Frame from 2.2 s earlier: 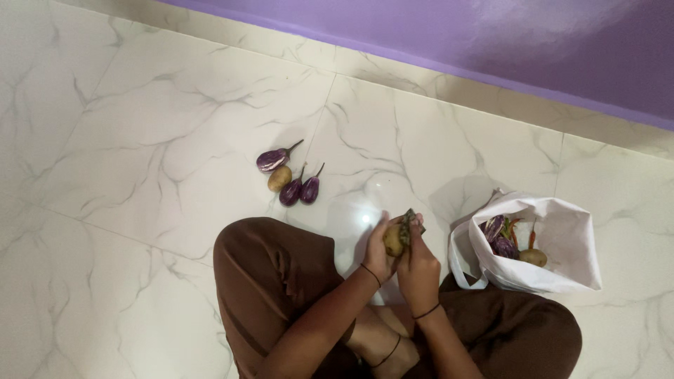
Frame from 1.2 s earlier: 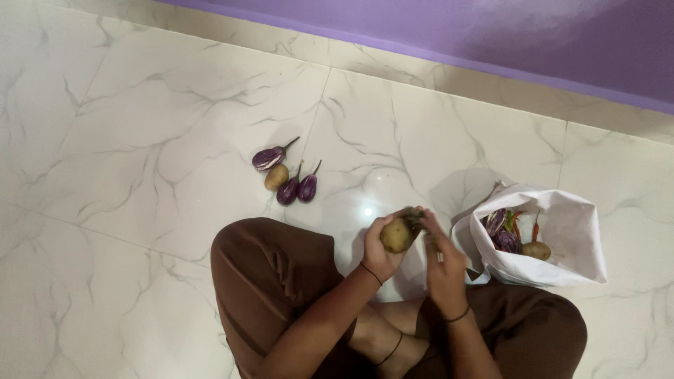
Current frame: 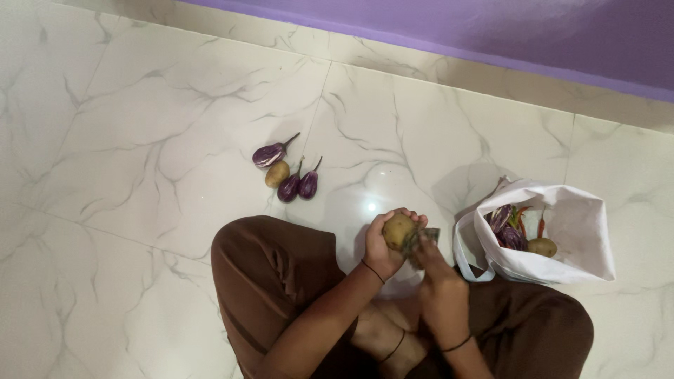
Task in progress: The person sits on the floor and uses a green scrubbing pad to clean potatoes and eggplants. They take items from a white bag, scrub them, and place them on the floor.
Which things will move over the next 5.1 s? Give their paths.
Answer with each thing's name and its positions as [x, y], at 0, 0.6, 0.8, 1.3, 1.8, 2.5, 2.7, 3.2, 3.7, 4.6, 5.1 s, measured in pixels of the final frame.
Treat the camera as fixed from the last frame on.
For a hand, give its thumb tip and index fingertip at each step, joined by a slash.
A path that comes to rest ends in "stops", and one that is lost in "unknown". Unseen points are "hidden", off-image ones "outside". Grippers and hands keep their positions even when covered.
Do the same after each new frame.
round brown potato: [399, 232] [397, 241] [399, 231] [393, 223] [409, 220] [412, 216] [412, 216] [406, 218] [401, 228] [392, 215] [385, 210]
green checked scrubbing cloth: [420, 242] [413, 233] [404, 244] [379, 262] [463, 234] [414, 234] [412, 234] [402, 239] [454, 236] [403, 235] [424, 246]
left hand: [391, 213]/[406, 217] [397, 221]/[425, 218] [396, 221]/[410, 225] [381, 199]/[399, 208] [395, 209]/[414, 198] [404, 216]/[413, 204] [399, 209]/[417, 211] [392, 201]/[416, 208] [391, 204]/[412, 217] [376, 199]/[412, 207] [368, 193]/[398, 190]
right hand: [427, 269]/[420, 244] [396, 269]/[410, 231] [386, 276]/[397, 244] [394, 289]/[388, 267] [473, 254]/[472, 246] [412, 262]/[405, 237] [414, 260]/[406, 238] [408, 266]/[396, 246] [469, 249]/[470, 236] [400, 263]/[381, 238] [438, 257]/[438, 240]

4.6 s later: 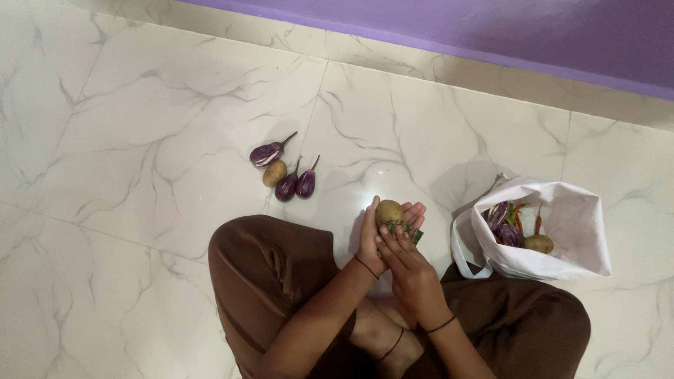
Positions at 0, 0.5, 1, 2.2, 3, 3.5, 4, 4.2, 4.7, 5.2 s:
round brown potato: [390, 214] [382, 208] hidden hidden [395, 207] [399, 206] [403, 204] [399, 204] [404, 208] [405, 219]
green checked scrubbing cloth: [400, 234] [421, 244] [404, 213] [399, 213] [397, 239] [411, 211] [396, 224] [392, 229] [450, 225] [415, 216]
left hand: [373, 197]/[409, 205] [365, 191]/[394, 188] [393, 205]/[417, 199] [379, 200]/[405, 202] [364, 193]/[402, 195] [383, 200]/[414, 201] [375, 198]/[407, 197] [369, 194]/[406, 193] [375, 194]/[410, 193] [393, 204]/[419, 203]
right hand: [397, 261]/[378, 237] [435, 255]/[435, 238] [412, 235]/[408, 212] [406, 233]/[403, 204] [419, 257]/[403, 233] [422, 236]/[408, 205] [409, 247]/[395, 218] [405, 252]/[389, 224] [451, 240]/[453, 222] [423, 242]/[413, 211]

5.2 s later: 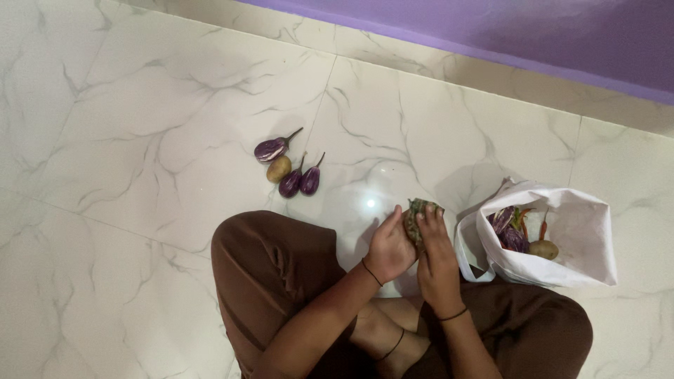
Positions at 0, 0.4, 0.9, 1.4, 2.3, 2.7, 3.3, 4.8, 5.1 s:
round brown potato: [411, 222] [407, 210] [404, 211] [415, 234] [402, 210] [406, 224] hidden [393, 229] [394, 228]
green checked scrubbing cloth: [421, 219] [403, 231] [396, 243] [428, 219] [391, 240] [470, 230] [387, 236] [403, 244] [399, 256]
left hand: [398, 206]/[425, 207] [378, 202]/[415, 202] [385, 198]/[410, 195] [405, 211]/[430, 213] [381, 200]/[419, 203] [391, 199]/[413, 212] [375, 209]/[418, 200] [376, 200]/[427, 205] [371, 197]/[415, 206]
right hand: [429, 246]/[419, 214] [414, 257]/[400, 228] [421, 260]/[410, 244] [435, 243]/[429, 220] [406, 258]/[397, 243] [486, 243]/[479, 230] [403, 263]/[389, 241] [418, 261]/[404, 242] [416, 272]/[401, 251]

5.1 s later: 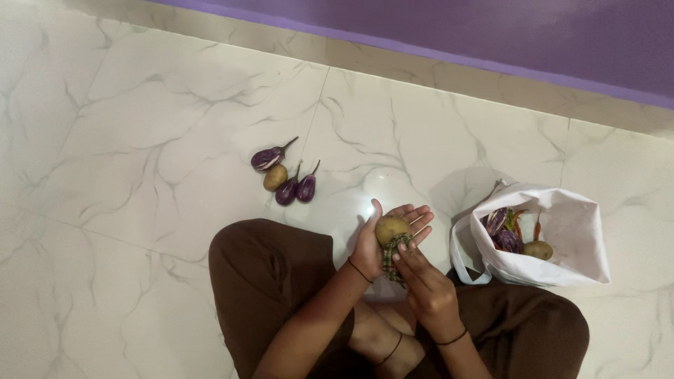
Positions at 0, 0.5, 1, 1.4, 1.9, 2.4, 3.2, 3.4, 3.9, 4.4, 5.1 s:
round brown potato: [392, 231] [396, 215] [406, 220] [399, 222] [403, 242] [401, 249] [396, 225] [394, 221] [405, 227] stops
green checked scrubbing cloth: [396, 258] [437, 242] [417, 234] [413, 245] [441, 232] [410, 245] [402, 241] [396, 244] [451, 234] [404, 232] [470, 234]
left hand: [369, 200]/[412, 209] [381, 201]/[402, 207] [399, 209]/[417, 218] [387, 203]/[415, 216] [398, 226]/[411, 213] [398, 235]/[419, 207] [391, 209]/[410, 213] [381, 207]/[400, 215] [388, 205]/[410, 212] [401, 216]/[421, 216] [401, 208]/[418, 214]
right hand: [414, 274]/[398, 253] [442, 256]/[438, 234] [428, 254]/[413, 230] [427, 264]/[412, 248] [444, 247]/[442, 229] [401, 270]/[411, 229] [414, 258]/[400, 234] [414, 264]/[395, 242] [451, 245]/[457, 228] [412, 253]/[403, 224] [487, 244]/[477, 229]

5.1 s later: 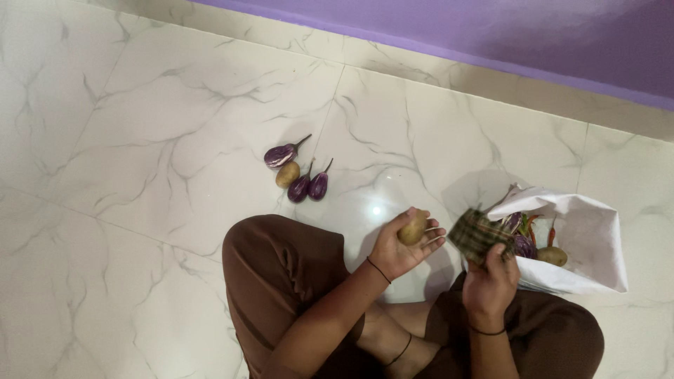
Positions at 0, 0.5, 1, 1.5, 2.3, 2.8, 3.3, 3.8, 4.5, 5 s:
round brown potato: [413, 227] [409, 225] [406, 223] [406, 219] [406, 212] [430, 237] [422, 226] [433, 243] [408, 213] [391, 199]
green checked scrubbing cloth: [479, 236] [411, 236] [438, 261] [416, 224] [404, 248] [446, 228] [435, 244] [446, 228] [407, 246] [477, 244]
left hand: [409, 208]/[427, 215] [404, 207]/[438, 220] [391, 198]/[420, 206] [403, 209]/[429, 212] [383, 195]/[422, 203] [418, 212]/[443, 220] [403, 207]/[441, 215] [422, 217]/[450, 223] [385, 192]/[421, 196] [366, 178]/[407, 183]
right hand: [497, 245]/[487, 231] [416, 254]/[404, 229] [459, 260]/[442, 249] [423, 244]/[415, 219] [426, 266]/[409, 248] [458, 247]/[452, 228] [457, 267]/[438, 244] [461, 252]/[453, 225] [432, 268]/[414, 249] [494, 249]/[486, 243]

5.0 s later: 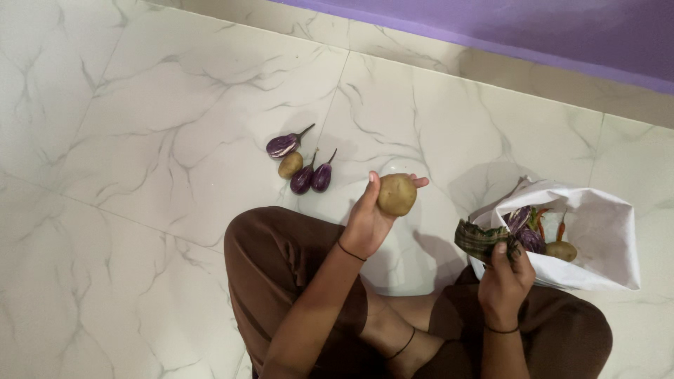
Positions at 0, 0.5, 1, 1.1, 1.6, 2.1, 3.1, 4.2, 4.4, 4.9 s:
round brown potato: [396, 195] [445, 238] [477, 242] [479, 245] [489, 247] [468, 245] [439, 241] [417, 241] [414, 244] [414, 215]
green checked scrubbing cloth: [484, 241] [454, 257] [472, 270] [474, 271] [484, 275] [467, 273] [458, 238] [418, 224] [419, 229] [403, 236]
left hand: [370, 172]/[413, 178] [432, 218]/[447, 222] [364, 198]/[366, 193] [357, 206]/[358, 202] [239, 114]/[226, 94] [403, 176]/[404, 162] [434, 217]/[462, 222] [414, 222]/[420, 225] [416, 227]/[423, 226] [399, 215]/[430, 208]
right hand: [502, 246]/[494, 240] [438, 254]/[457, 222] [464, 254]/[480, 227] [467, 257]/[484, 228] [477, 258]/[495, 227] [459, 259]/[476, 226] [472, 251]/[473, 243] [429, 242]/[426, 214] [420, 243]/[425, 216] [425, 251]/[416, 224]

